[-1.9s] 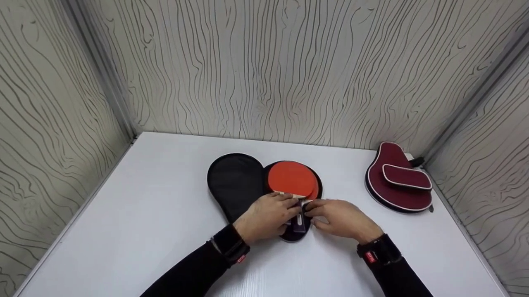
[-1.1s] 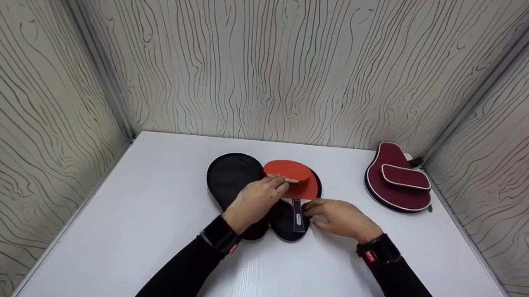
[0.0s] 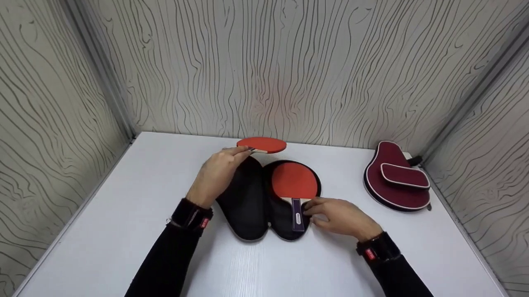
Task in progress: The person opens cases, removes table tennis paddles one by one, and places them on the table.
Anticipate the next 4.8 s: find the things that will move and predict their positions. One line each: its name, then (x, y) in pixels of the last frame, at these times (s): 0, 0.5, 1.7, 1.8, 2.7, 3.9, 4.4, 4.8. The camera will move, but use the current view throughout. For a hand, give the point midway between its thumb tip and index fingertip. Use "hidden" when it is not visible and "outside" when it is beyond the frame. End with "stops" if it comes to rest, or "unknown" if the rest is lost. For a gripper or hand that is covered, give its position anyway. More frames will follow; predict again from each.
red table tennis paddle: (260, 146) (234, 132) (177, 133) (173, 134) (149, 145) (146, 148) (152, 144) (153, 148)
left hand: (251, 162) (226, 149) (171, 151) (166, 151) (145, 160) (138, 169) (146, 168) (148, 178)

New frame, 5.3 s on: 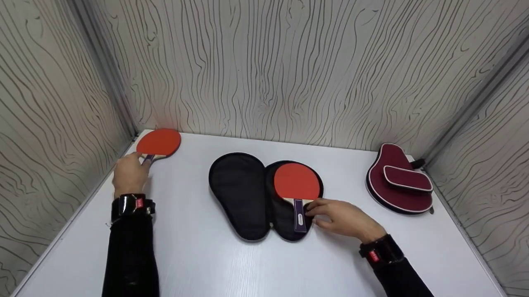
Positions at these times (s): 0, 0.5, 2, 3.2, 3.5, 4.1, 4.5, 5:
red table tennis paddle: (297, 189) (297, 189) (297, 189) (296, 189) (296, 188) (295, 184) (292, 178) (288, 173)
left hand: (154, 166) (178, 150) (281, 185) (309, 233) (306, 232) (304, 221) (304, 209) (295, 194)

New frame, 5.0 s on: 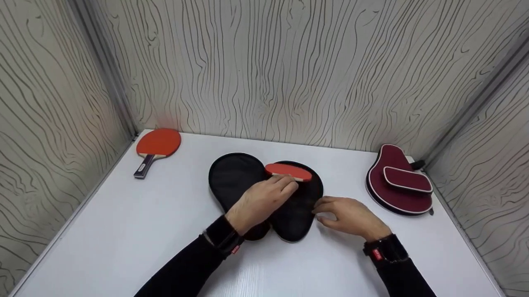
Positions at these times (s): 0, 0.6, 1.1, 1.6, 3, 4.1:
red table tennis paddle: (288, 173) (286, 169) (274, 156) (259, 144) (222, 135) (199, 142)
black paddle case: (277, 212) (277, 212) (277, 212) (268, 199) (279, 203) (279, 203)
left hand: (295, 194) (281, 179) (270, 168) (257, 159) (223, 149) (203, 156)

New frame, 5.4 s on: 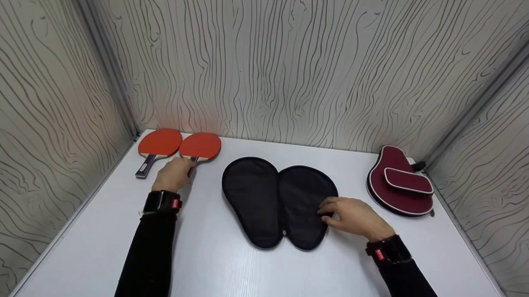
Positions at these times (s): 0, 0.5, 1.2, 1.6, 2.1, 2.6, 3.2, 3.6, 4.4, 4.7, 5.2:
black paddle case: (280, 204) (280, 204) (280, 204) (280, 204) (280, 203) (279, 203) (274, 204) (273, 205) (275, 207) (276, 212) (269, 219)
left hand: (198, 183) (202, 181) (232, 173) (235, 182) (238, 178) (245, 165) (261, 163) (269, 164) (276, 177) (275, 186) (276, 196)
right hand: (328, 224) (327, 224) (327, 224) (327, 224) (326, 224) (325, 224) (318, 226) (315, 227) (306, 232) (308, 232) (315, 225)

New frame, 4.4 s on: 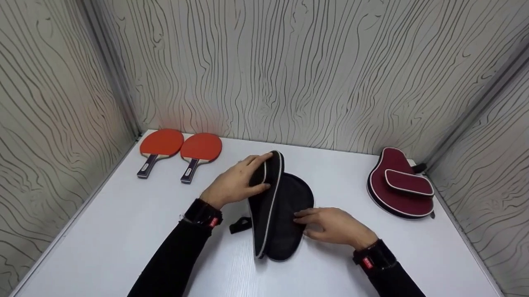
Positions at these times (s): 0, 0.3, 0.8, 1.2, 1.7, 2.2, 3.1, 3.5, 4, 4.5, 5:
black paddle case: (275, 208) (276, 212) (270, 219) (270, 225) (267, 215) (262, 198) (250, 171) (247, 165) stops
left hand: (276, 177) (275, 186) (276, 196) (289, 211) (295, 258) (280, 234) (264, 203) (259, 197) stops
right hand: (306, 233) (309, 233) (316, 226) (317, 224) (319, 224) (321, 222) (323, 221) (325, 218) (336, 202) (379, 186) (409, 191)

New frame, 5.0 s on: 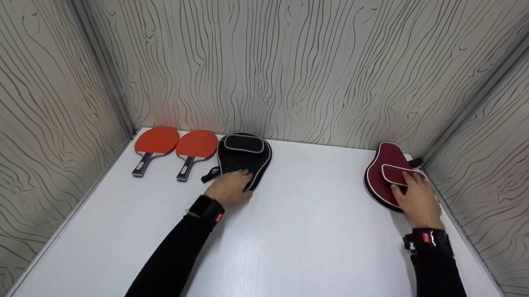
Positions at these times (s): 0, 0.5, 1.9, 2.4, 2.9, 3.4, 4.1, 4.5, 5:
maroon paddle case: (397, 180) (394, 181) (353, 180) (335, 184) (320, 191) (315, 195) stops
left hand: (258, 191) (259, 190) (279, 187) (293, 190) (309, 198) (322, 206) (319, 208) (316, 209) (321, 210)
right hand: (405, 186) (399, 188) (360, 193) (347, 196) (336, 202) (332, 205) (344, 198) (353, 209) (357, 221)

